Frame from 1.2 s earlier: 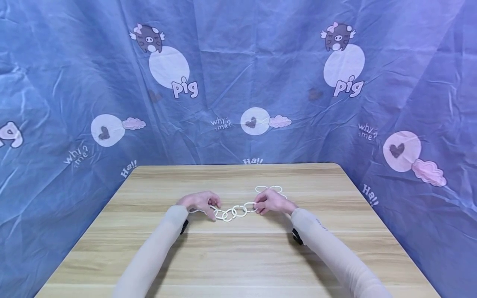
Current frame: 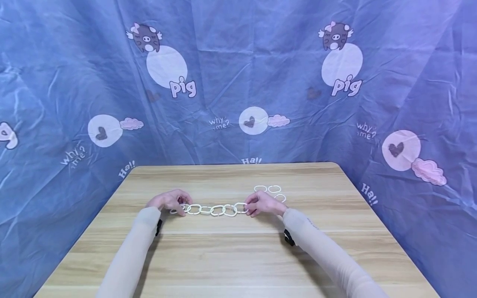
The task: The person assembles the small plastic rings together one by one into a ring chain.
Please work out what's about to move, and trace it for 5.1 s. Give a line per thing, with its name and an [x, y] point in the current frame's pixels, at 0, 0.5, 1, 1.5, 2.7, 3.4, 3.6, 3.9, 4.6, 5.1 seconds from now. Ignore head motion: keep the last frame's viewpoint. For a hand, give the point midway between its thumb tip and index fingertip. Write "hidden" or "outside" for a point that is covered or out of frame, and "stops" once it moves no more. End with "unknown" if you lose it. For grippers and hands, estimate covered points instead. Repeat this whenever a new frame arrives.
left hand: [190, 213] [187, 212] [184, 211] [179, 211] [226, 201] [239, 212] stops
right hand: [249, 210] [250, 210] [250, 210] [249, 210] [249, 206] [250, 206] [249, 206] [252, 203] [281, 196] [282, 201]

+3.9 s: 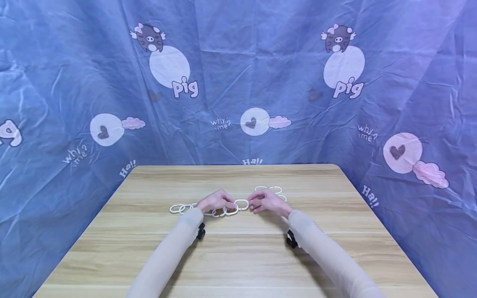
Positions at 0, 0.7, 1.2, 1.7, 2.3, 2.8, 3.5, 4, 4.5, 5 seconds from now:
white plastic ring: [281, 199] [281, 199] [279, 201] [278, 200] [280, 201] [275, 200] [259, 205] [250, 209] [245, 210] [242, 209]
right hand: [254, 204] [282, 197] [284, 202] [285, 205] [286, 206] [280, 200] [263, 206] [256, 209] [251, 210] [249, 210]

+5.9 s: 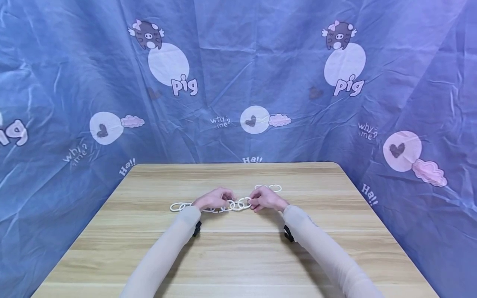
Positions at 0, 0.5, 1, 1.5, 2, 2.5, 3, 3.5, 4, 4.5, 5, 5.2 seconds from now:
white plastic ring: [262, 188] [262, 188] [262, 188] [262, 188] [262, 188] [261, 188] [262, 190] [260, 191] [259, 193] [256, 198] [251, 198] [248, 198]
left hand: [237, 206] [245, 205] [251, 204] [247, 206] [242, 206] stops
right hand: [253, 205] [253, 203] [253, 202] [254, 205] [262, 197] [267, 191] [268, 195] [268, 196] [265, 199] [264, 197] [257, 199] [255, 198]

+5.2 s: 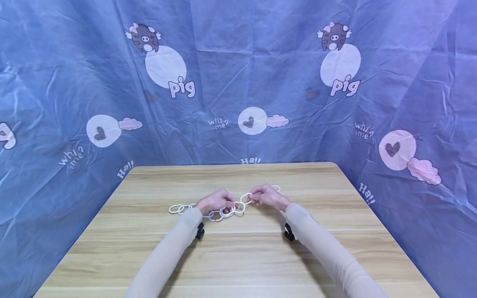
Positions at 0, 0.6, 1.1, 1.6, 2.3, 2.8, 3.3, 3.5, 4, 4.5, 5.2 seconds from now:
right hand: [254, 199] [250, 200] [248, 202] [250, 205] [255, 207] [254, 205] [255, 205] [259, 204] [272, 196] [283, 193] [283, 194]

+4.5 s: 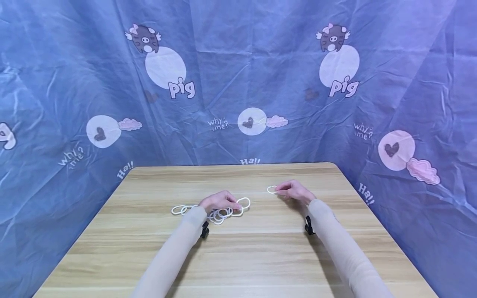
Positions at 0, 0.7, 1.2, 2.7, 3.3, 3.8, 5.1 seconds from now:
white plastic ring: [274, 190] [274, 190] [274, 195] [275, 193] [274, 195] [265, 200] [249, 212]
right hand: [282, 194] [282, 194] [282, 199] [282, 198] [282, 196] [271, 200] [254, 211]

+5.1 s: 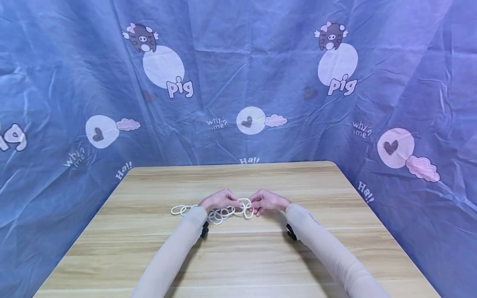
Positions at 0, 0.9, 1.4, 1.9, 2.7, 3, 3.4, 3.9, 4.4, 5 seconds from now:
white plastic ring chain: [215, 214] [216, 215] [221, 215] [227, 212] [236, 205] [235, 201] stops
white plastic ring: [238, 210] [238, 211] [244, 207] [252, 208] [266, 201] [264, 197] stops
white plastic ring: [244, 204] [246, 205] [255, 202] [263, 204] [276, 198] stops
white plastic ring: [248, 211] [251, 205] [261, 202] [272, 199] [287, 193] stops
left hand: [245, 210] [243, 213] [241, 215] [227, 217] [200, 211] [195, 207] [192, 204] [192, 204] [191, 202] [188, 201]
right hand: [253, 210] [255, 206] [267, 203] [279, 199] [294, 194] [294, 193] [294, 194] stops

